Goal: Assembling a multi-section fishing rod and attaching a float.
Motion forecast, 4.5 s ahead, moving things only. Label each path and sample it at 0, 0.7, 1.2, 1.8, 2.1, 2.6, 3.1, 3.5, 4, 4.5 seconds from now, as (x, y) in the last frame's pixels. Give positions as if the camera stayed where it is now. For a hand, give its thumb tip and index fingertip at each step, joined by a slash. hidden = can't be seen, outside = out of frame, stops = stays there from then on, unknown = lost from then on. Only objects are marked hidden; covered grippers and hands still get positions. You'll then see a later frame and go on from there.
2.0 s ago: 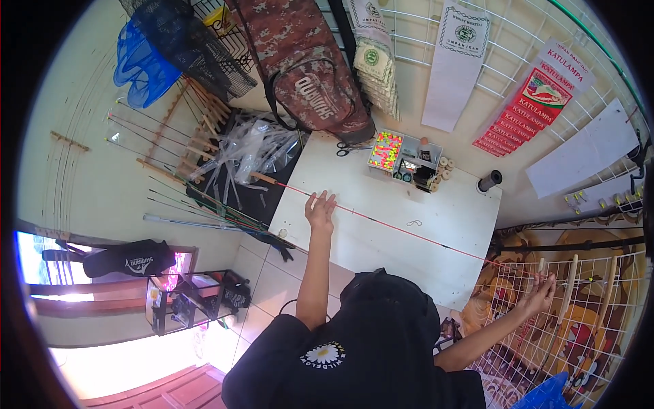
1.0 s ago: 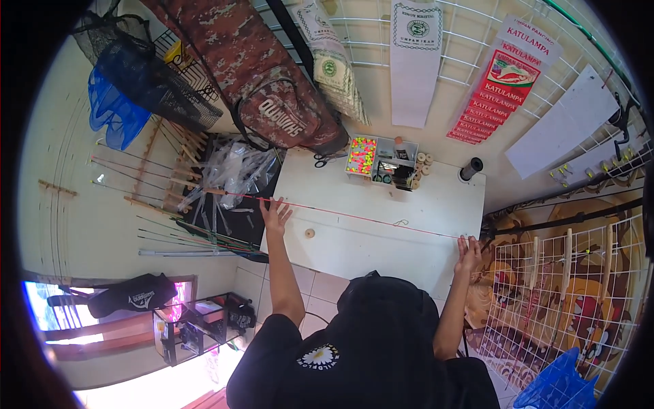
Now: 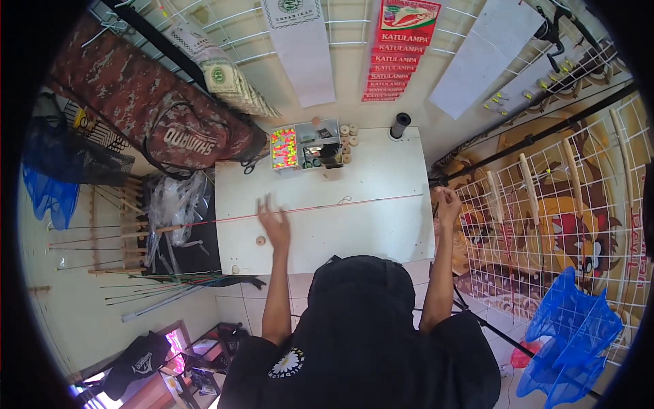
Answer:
small pink-orange float: hidden hidden hidden hidden hidden hidden (290, 152) (360, 198) (392, 208) (391, 208)
left hand: (279, 211)/(266, 197) (392, 228)/(395, 212) (390, 230)/(392, 223) (295, 162)/(295, 157) (276, 160)/(278, 156) (287, 161)/(287, 157) (291, 155)/(291, 153) (354, 192)/(355, 190) (387, 205)/(389, 203) (387, 206)/(389, 204)
right hand: (438, 189)/(439, 189) (394, 222)/(401, 214) (395, 229)/(395, 224) (394, 214)/(395, 215) (389, 211)/(391, 212) (388, 212)/(390, 212) (392, 214)/(393, 213) (394, 207)/(396, 205) (399, 211)/(401, 210) (397, 211)/(399, 209)

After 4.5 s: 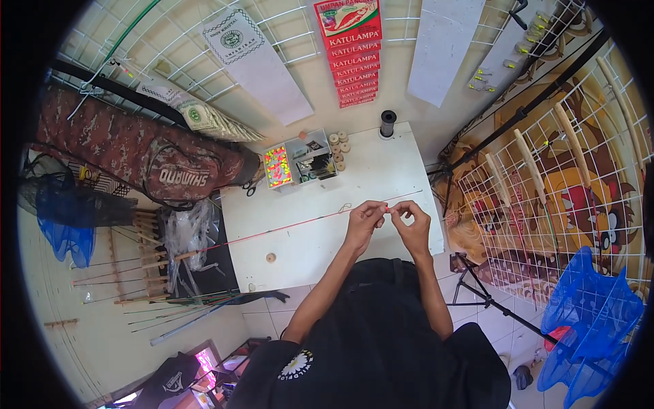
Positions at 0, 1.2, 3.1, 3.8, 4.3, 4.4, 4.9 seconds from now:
small pink-orange float: (387, 210) (390, 212) (410, 194) (422, 191) (422, 186) hidden hidden
left hand: (383, 208)/(385, 206) (387, 211)/(388, 204) (359, 159)/(368, 162) (413, 179)/(409, 182) stops
right hand: (393, 212)/(395, 210) (395, 212)/(394, 210) (413, 198)/(413, 196) (416, 195)/(417, 189) (416, 190)/(415, 188) (417, 190)/(415, 187) (420, 194)/(419, 190)

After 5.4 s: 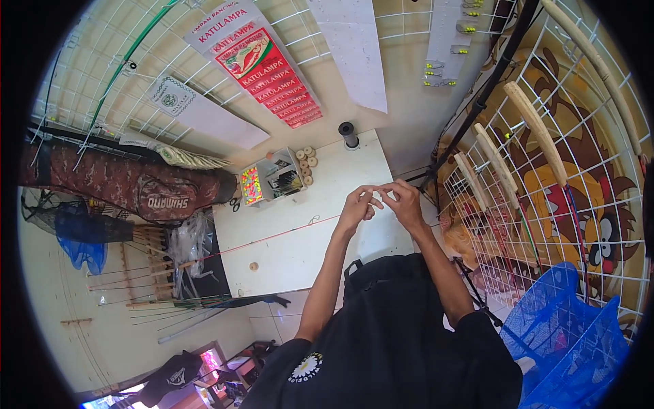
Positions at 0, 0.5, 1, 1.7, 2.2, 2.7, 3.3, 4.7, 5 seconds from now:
small pink-orange float: hidden hidden (380, 185) (393, 191) hidden hidden hidden hidden (387, 186)
left hand: (372, 189)/(378, 191) (374, 187)/(373, 190) (368, 186)/(362, 177) (330, 177)/(322, 171) (308, 178)/(299, 174) (311, 184)/(302, 178) (366, 206)/(364, 205) (307, 214)/(305, 215) (285, 223)/(283, 224)
right hand: (383, 195)/(381, 188) (381, 193)/(381, 190) (380, 195)/(381, 192) (386, 195)/(387, 193) (391, 191)/(390, 191) (395, 192)/(394, 192) (375, 209)/(370, 196) (418, 199)/(420, 198) (400, 201)/(402, 200)

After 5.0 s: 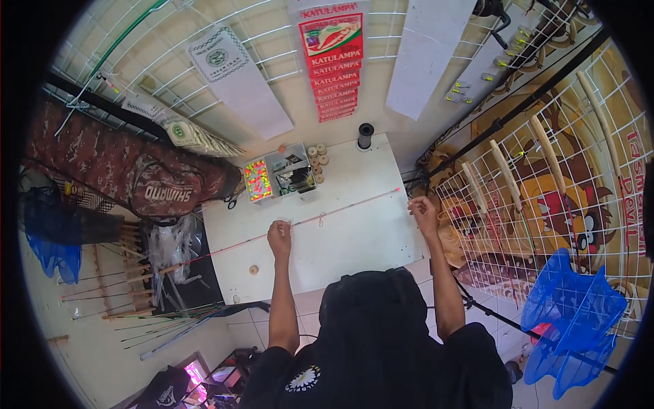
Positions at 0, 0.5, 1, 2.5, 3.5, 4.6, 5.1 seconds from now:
thin red fishing rod with wooden handle: (276, 231) (287, 228) (285, 229) (263, 242) (248, 249) stops
small pink-orange float: (398, 189) (395, 190) (393, 191) (408, 187) (399, 179) (421, 190) (422, 192)
left hand: (287, 224)/(285, 225) (283, 233)/(279, 234) (276, 237)/(272, 237) (338, 223)/(336, 201) (309, 223)/(303, 224) (319, 236)/(310, 236) (319, 236)/(313, 235)
right hand: (410, 203)/(411, 202) (370, 208)/(369, 206) (357, 208)/(358, 207) (344, 216)/(341, 211) (331, 245)/(329, 241) (341, 225)/(337, 220) (339, 226)/(337, 221)

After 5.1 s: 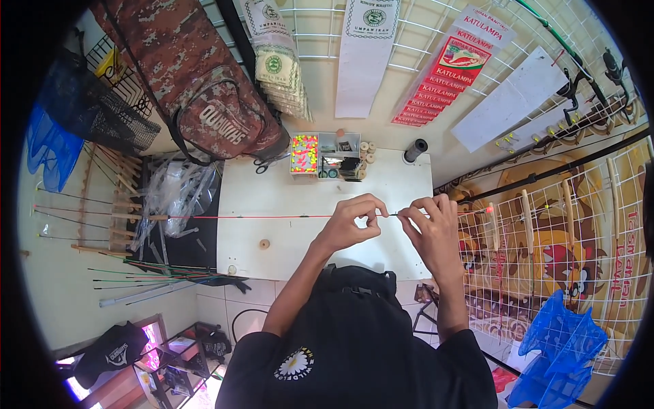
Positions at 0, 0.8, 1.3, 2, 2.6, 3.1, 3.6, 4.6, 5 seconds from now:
thin red fishing rod with wooden handle: (305, 216) (303, 219) (303, 223) (304, 226) (306, 227) (306, 232) (305, 229) (308, 220) (307, 226)
small pink-orange float: (489, 210) (486, 217) (488, 227) (485, 229) (485, 223) (483, 221) (478, 216) (450, 216) (449, 216)
left hand: (375, 226)/(371, 223) (376, 231)/(374, 229) (391, 220)/(374, 230) (390, 211)/(387, 211) (395, 216)/(382, 211) (391, 219)/(383, 223) (390, 216)/(383, 216) (394, 205)/(390, 207) (396, 209)/(392, 210)

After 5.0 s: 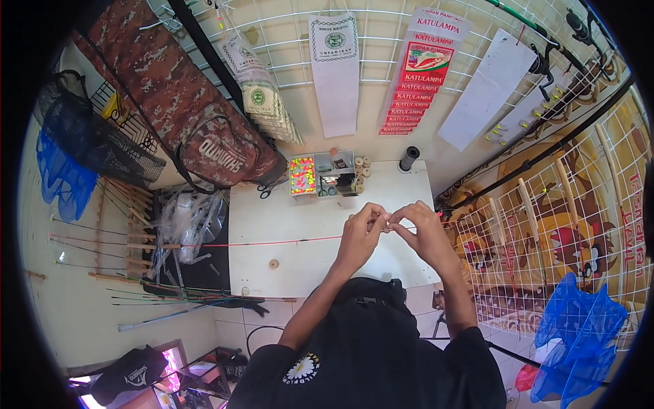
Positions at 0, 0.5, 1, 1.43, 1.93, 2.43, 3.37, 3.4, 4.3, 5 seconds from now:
left hand: (387, 215)/(384, 217) (383, 218)/(380, 222) (385, 226)/(381, 218) (384, 236)/(380, 221) (380, 227)/(376, 222) (380, 226)/(377, 215) (372, 229)/(368, 220) (372, 229)/(368, 220) (342, 225)/(337, 224) (311, 228)/(302, 235)
right hand: (394, 226)/(397, 221) (389, 226)/(391, 221) (388, 231)/(391, 224) (389, 234)/(391, 227) (391, 236)/(392, 229) (392, 233)/(389, 230) (408, 233)/(409, 229) (408, 233)/(410, 229) (400, 236)/(402, 231) (402, 230)/(405, 225)

